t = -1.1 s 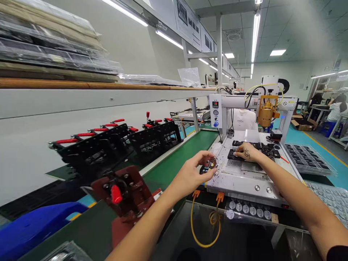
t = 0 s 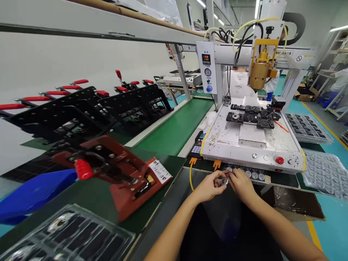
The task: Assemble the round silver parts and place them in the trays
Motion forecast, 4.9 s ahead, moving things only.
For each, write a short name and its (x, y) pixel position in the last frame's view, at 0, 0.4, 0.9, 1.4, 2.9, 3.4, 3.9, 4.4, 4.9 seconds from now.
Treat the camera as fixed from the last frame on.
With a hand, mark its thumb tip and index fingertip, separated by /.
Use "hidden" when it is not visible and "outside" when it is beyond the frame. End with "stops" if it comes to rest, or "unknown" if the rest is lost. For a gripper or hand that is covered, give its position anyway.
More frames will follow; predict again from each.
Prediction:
round silver ring housing: (222, 181) (222, 180) (229, 189) (227, 192) (229, 197) (225, 191) (221, 196) (208, 179) (184, 169)
small silver disc: (231, 179) (236, 182) (244, 186) (240, 192) (229, 194) (223, 190) (219, 197) (204, 182) (180, 171)
left hand: (226, 188)/(225, 180) (225, 188)/(225, 181) (234, 197)/(229, 185) (224, 191)/(227, 184) (229, 201)/(232, 189) (225, 195)/(224, 189) (221, 197)/(220, 200) (111, 170)/(95, 197) (2, 140)/(19, 144)
right hand: (230, 177)/(227, 176) (228, 192)/(226, 194) (243, 183)/(243, 184) (242, 188)/(245, 194) (233, 196)/(238, 198) (227, 189)/(230, 191) (225, 205)/(216, 189) (212, 186)/(205, 173) (181, 177)/(181, 166)

